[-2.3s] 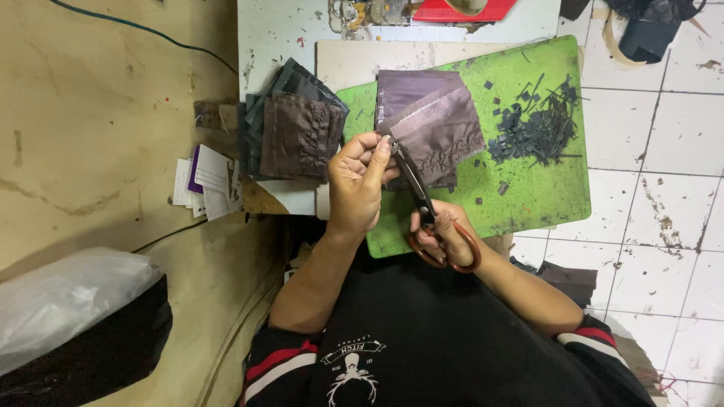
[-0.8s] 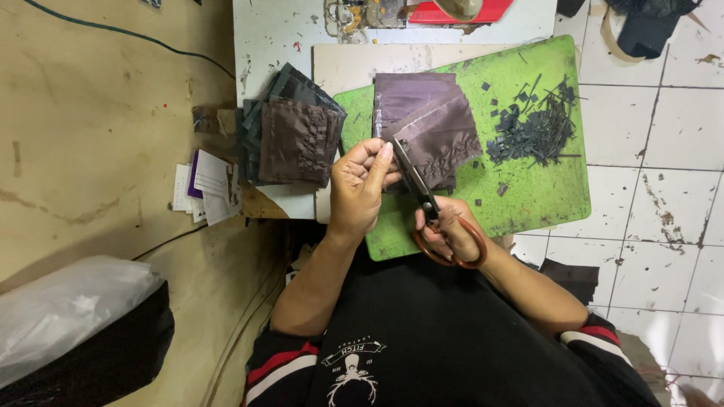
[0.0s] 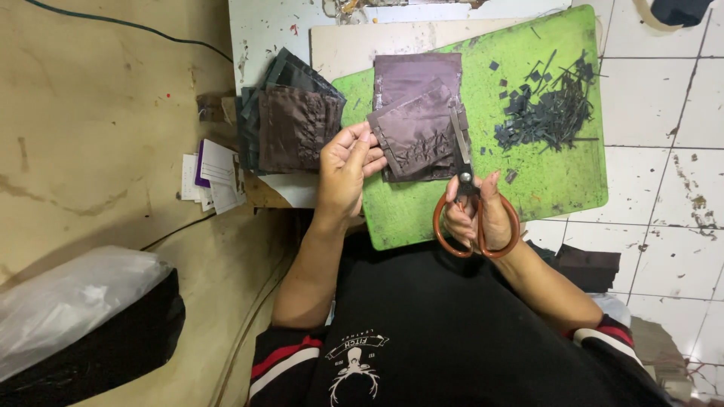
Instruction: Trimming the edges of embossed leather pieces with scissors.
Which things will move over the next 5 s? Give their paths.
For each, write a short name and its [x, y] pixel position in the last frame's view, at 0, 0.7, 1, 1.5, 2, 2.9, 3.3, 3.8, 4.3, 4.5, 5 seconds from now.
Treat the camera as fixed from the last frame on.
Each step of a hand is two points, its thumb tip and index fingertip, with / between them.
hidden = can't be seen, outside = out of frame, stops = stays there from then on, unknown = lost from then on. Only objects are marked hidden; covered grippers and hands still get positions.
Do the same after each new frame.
large scissors with reddish-brown handles: [468, 190] [466, 186] [465, 188] [492, 207] [535, 242] [503, 237] [497, 225] [545, 218] [559, 219] [567, 213] [585, 199]
brown embossed leather piece: [416, 131] [390, 119] [304, 122] [304, 124] [304, 124] [308, 105] [301, 118] stops
left hand: [365, 133]/[371, 124] [357, 140]/[340, 126] [282, 155]/[267, 147] [500, 182]/[475, 128] [526, 127]/[534, 119] [336, 119]/[328, 109] [328, 127]/[329, 129] [474, 180]/[486, 171] [508, 200]/[512, 166] [479, 188]/[474, 155] [512, 191]/[519, 155]
right hand: [497, 173]/[447, 195] [492, 171]/[446, 193] [486, 171]/[443, 190] [514, 195]/[469, 212] [562, 233]/[512, 241] [527, 231]/[480, 238] [521, 221]/[475, 224] [570, 215]/[520, 213] [583, 217]/[532, 213] [589, 212]/[537, 209] [611, 200]/[554, 196]

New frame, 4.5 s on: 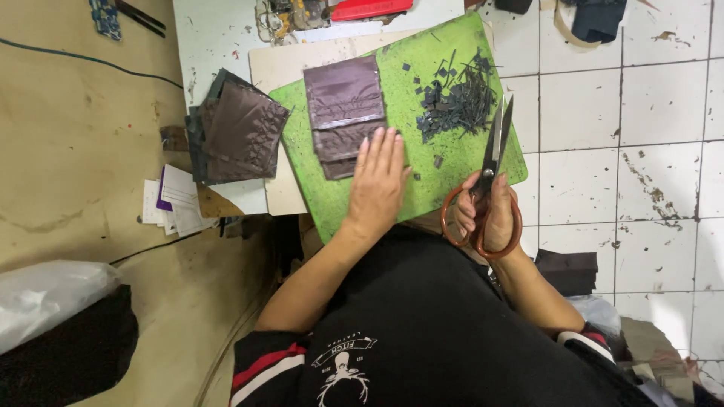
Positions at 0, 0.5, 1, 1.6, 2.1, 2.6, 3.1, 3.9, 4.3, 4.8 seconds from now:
large scissors with reddish-brown handles: [488, 181] [498, 166] [493, 158] [470, 65] [481, 101] [480, 90] [477, 101] [509, 84] [535, 86] [504, 83]
brown embossed leather piece: [344, 93] [344, 93] [344, 93] [344, 93] [344, 93] [344, 93] [342, 92] [440, 89] [462, 88] [432, 90]
pile of dark leather scraps: [457, 103] [457, 103] [457, 103] [460, 102] [462, 109] [440, 109] [434, 106] stops
left hand: [410, 170]/[401, 141] [438, 168]/[436, 134] [443, 187]/[444, 151] [411, 127]/[450, 85] [438, 97]/[457, 67] [423, 106]/[412, 109] [349, 97]/[306, 74] [359, 151]/[354, 144] [443, 164]/[423, 141] [451, 188]/[451, 155]
right hand: [504, 177]/[464, 182] [518, 162]/[475, 168] [511, 155]/[469, 160] [475, 71]/[471, 51] [477, 123]/[487, 98] [466, 93]/[480, 86] [463, 108]/[474, 104] [466, 87]/[490, 86] [488, 90]/[514, 87] [462, 86]/[484, 83]

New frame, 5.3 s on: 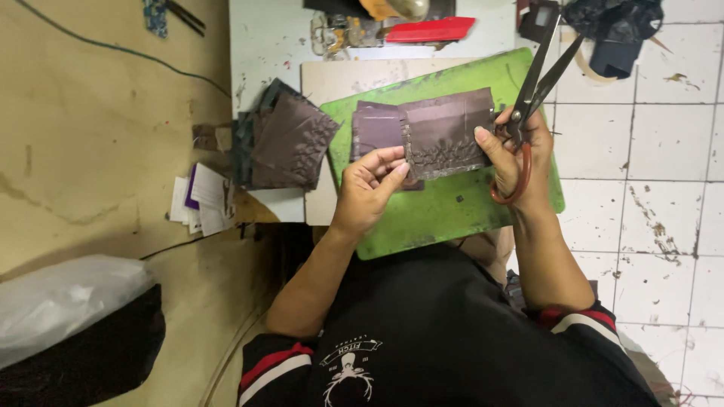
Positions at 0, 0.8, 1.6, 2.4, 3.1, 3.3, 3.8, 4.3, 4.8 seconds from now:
large scissors with reddish-brown handles: [516, 121] [458, 116] [398, 181] [403, 178] [412, 165] [415, 166] [411, 169] [428, 152] [410, 167]
brown embossed leather piece: [448, 135] [402, 141] [395, 140] [396, 137] [398, 137] [399, 135] [400, 137] [407, 138] [406, 139]
left hand: [403, 167]/[403, 148] [372, 176]/[371, 163] [383, 186]/[390, 179] [382, 185]/[386, 174] [382, 181]/[387, 174] [384, 179]/[389, 171] [387, 175]/[393, 172] [392, 168]/[394, 163] [391, 167]/[393, 162]
right hand: [483, 125]/[503, 120] [428, 129]/[444, 119] [383, 187]/[390, 171] [386, 184]/[393, 169] [395, 170]/[398, 161] [393, 176]/[399, 159] [396, 171]/[399, 164] [402, 163]/[411, 149] [396, 169]/[407, 160]

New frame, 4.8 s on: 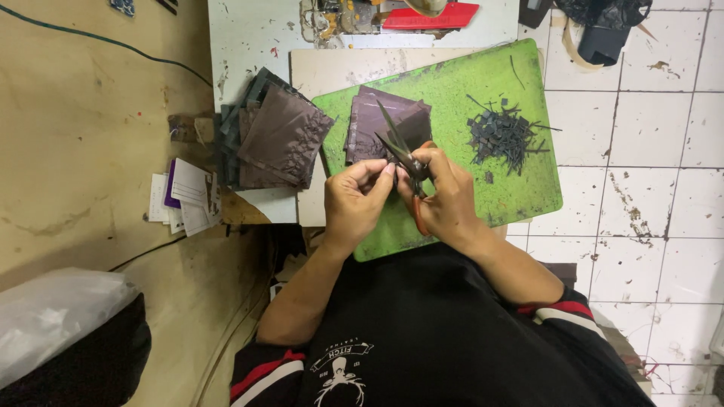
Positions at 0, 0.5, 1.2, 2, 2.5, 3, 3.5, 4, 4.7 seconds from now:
large scissors with reddish-brown handles: [413, 170] [434, 160] [427, 163] [423, 165] [422, 162] [426, 162] [425, 161] [423, 156] [425, 151]
right hand: [398, 171]/[410, 163] [404, 164]/[414, 157] [403, 166]/[414, 159] [401, 168]/[408, 159] [404, 168]/[407, 159] [400, 174]/[407, 160] [403, 170]/[409, 158] [400, 169]/[408, 152] [402, 166]/[407, 147]

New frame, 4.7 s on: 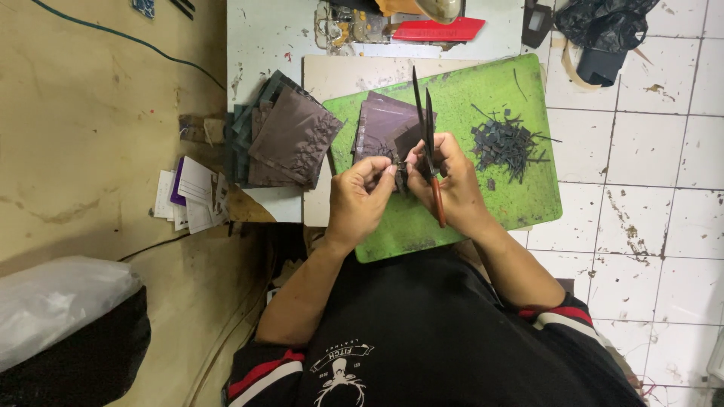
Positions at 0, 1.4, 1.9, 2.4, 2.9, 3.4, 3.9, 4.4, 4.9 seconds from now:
large scissors with reddish-brown handles: [430, 155] [421, 165] [433, 152] [428, 153] [428, 150] [425, 154] [424, 157] [429, 145] [430, 208]
brown embossed leather piece: [411, 142] [412, 143] [411, 144] [413, 140] [410, 141] [409, 143] [409, 142] [408, 141] [398, 131]
left hand: [391, 170]/[397, 165] [396, 170]/[401, 163] [390, 165]/[395, 161] [393, 162]/[399, 152] [394, 159]/[398, 153] [394, 164]/[401, 156] [395, 163]/[400, 157] [389, 154]/[395, 153] [356, 132]/[357, 133]
right hand: [407, 168]/[413, 151] [407, 164]/[414, 157] [406, 161]/[418, 150] [401, 158]/[415, 144] [406, 153]/[414, 146] [404, 159]/[411, 149] [407, 161]/[414, 151] [402, 152]/[414, 138] [435, 209]/[412, 214]

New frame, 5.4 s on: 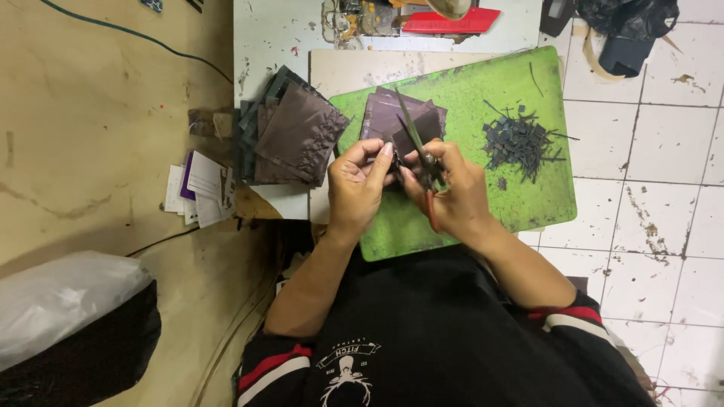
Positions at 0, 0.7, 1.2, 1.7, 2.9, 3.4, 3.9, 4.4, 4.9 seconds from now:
large scissors with reddish-brown handles: [427, 164] [435, 149] [429, 151] [438, 141] [438, 155] [440, 153] [443, 142] [427, 234] [417, 236]
brown embossed leather piece: [414, 136] [411, 137] [414, 137] [415, 134] [420, 136] [419, 137] [417, 133] [406, 149] [409, 152]
left hand: [390, 147]/[390, 145] [396, 163]/[398, 156] [400, 164]/[403, 160] [395, 161]/[399, 156] [398, 155]/[401, 148] [399, 157]/[402, 153] [397, 156]/[399, 154] [368, 165]/[368, 164] [370, 168]/[371, 167]
right hand: [405, 170]/[415, 157] [408, 159]/[419, 144] [405, 157]/[417, 146] [411, 151]/[422, 137] [408, 165]/[425, 146] [416, 158]/[427, 145] [411, 155]/[423, 137] [449, 225]/[412, 246] [437, 223]/[400, 245]

